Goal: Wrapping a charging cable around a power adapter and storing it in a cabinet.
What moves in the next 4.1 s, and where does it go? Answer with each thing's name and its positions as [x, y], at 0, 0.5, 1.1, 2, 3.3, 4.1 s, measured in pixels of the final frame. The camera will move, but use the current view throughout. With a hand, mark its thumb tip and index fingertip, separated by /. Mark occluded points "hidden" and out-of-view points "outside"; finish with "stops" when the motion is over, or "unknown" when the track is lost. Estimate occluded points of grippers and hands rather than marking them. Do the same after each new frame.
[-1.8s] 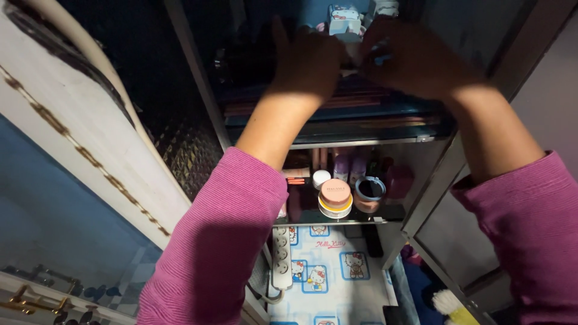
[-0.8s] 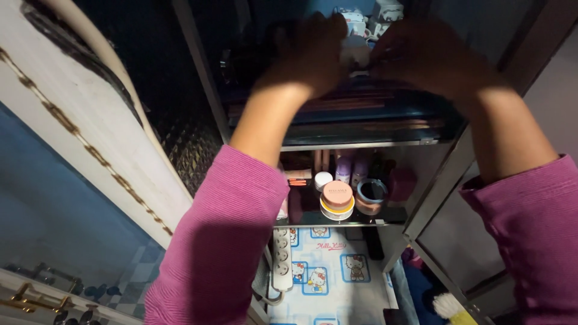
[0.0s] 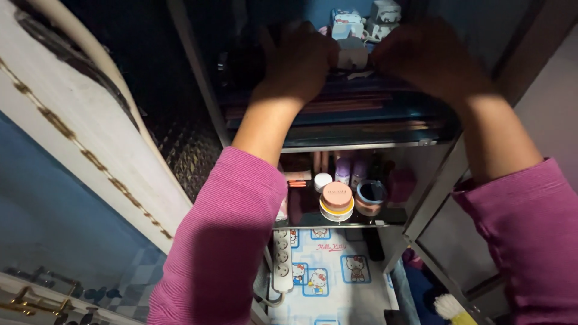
left hand: [327, 47]/[330, 60] [329, 58]/[325, 43] [363, 78]/[338, 45] [350, 84]/[336, 49] [326, 57]/[335, 57] [325, 59]/[335, 53]
right hand: [380, 64]/[378, 55] [380, 77]/[363, 26] [357, 80]/[351, 47] [366, 61]/[366, 43] [378, 71]/[371, 65] [386, 67]/[374, 55]

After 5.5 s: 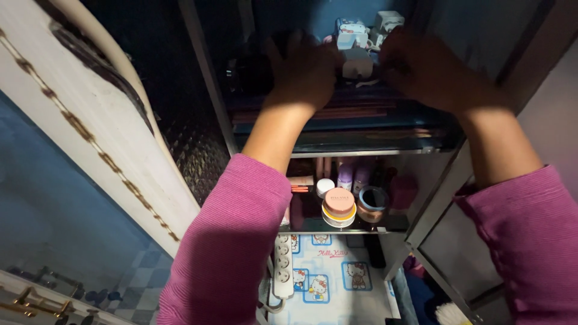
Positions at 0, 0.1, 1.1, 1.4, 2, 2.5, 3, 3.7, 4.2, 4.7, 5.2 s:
left hand: [326, 63]/[337, 57] [319, 56]/[327, 36] [313, 133]/[313, 114] [280, 177]/[282, 156] outside unknown
right hand: [387, 74]/[384, 59] [387, 73]/[383, 53] [368, 67]/[359, 52] [300, 141]/[292, 132] outside outside unknown

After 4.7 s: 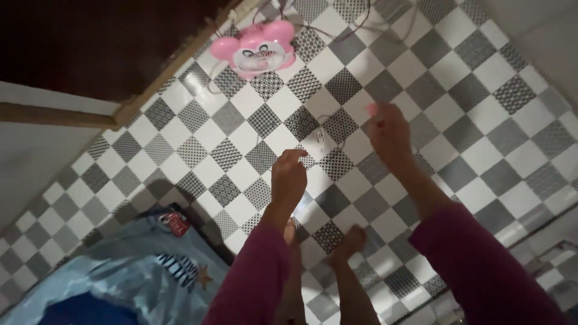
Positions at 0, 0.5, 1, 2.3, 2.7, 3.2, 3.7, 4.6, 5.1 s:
white power adapter with grey cable: [321, 138] [321, 138] [322, 131] [298, 308] outside outside hidden hidden hidden
left hand: [300, 163]/[306, 156] [320, 157]/[323, 151] [327, 140]/[325, 122] [321, 284]/[334, 242] outside unknown
right hand: [374, 118]/[373, 111] [356, 146]/[353, 138] [352, 146]/[349, 141] [365, 203]/[370, 175] [316, 282]/[337, 246] [405, 162]/[386, 137] [341, 131]/[400, 22] unknown

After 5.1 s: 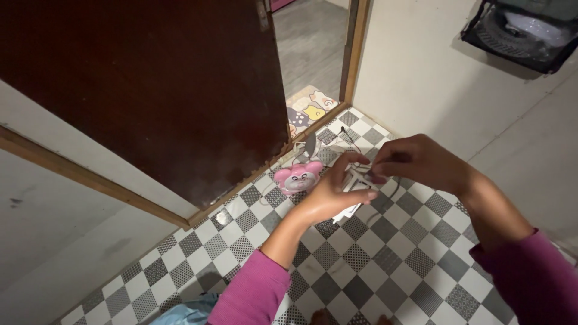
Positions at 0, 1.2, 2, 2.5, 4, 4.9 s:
white power adapter with grey cable: [355, 188] [298, 165] [280, 177] [299, 184] [255, 169] [316, 184]
left hand: [374, 194]/[368, 162] [269, 140]/[268, 133] [279, 179]/[265, 160] [303, 166]/[293, 141] [254, 156]/[219, 140] [315, 161]/[299, 140]
right hand: [378, 167]/[376, 172] [311, 157]/[288, 146] [336, 107]/[325, 100] [325, 120]/[318, 126] [326, 199]/[319, 198] [313, 140]/[304, 139]

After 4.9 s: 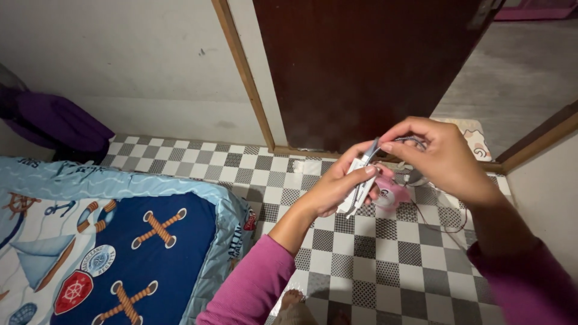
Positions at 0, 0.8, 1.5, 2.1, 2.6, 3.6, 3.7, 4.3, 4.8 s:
white power adapter with grey cable: [359, 185] [361, 189] [359, 190] [342, 164] [326, 162] [371, 194] [372, 195] [365, 187] [358, 178]
left hand: [374, 167]/[382, 142] [376, 169]/[386, 149] [373, 166]/[382, 167] [335, 136]/[337, 137] [331, 141]/[323, 140] [388, 190]/[381, 172] [390, 190]/[384, 173] [374, 170]/[368, 162] [365, 164]/[356, 142]
right hand: [388, 148]/[383, 142] [394, 153]/[387, 148] [388, 147]/[386, 141] [357, 188]/[347, 185] [348, 222]/[342, 213] [390, 163]/[390, 158] [391, 160]/[391, 156] [383, 155]/[375, 159] [394, 158]/[384, 154]

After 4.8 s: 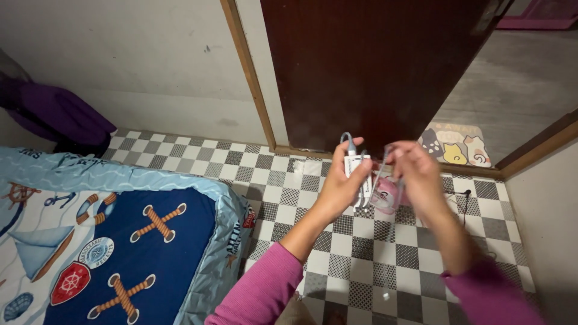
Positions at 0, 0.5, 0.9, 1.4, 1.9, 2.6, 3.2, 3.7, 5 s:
white power adapter with grey cable: [359, 177] [353, 171] [372, 182] [371, 185] [377, 182] [368, 170] [348, 159] [382, 199] [375, 186]
left hand: [367, 162]/[359, 140] [358, 148]/[359, 140] [390, 177]/[377, 161] [389, 193]/[368, 167] [387, 196]/[372, 164] [376, 166]/[363, 127] [353, 155]/[350, 132] [386, 185]/[398, 168] [382, 175]/[379, 156]
right hand: [396, 158]/[387, 154] [401, 182]/[387, 169] [396, 169]/[382, 163] [380, 170]/[376, 170] [376, 184]/[376, 177] [381, 175]/[368, 175] [367, 218]/[357, 208] [401, 189]/[397, 189] [421, 173]/[418, 168]

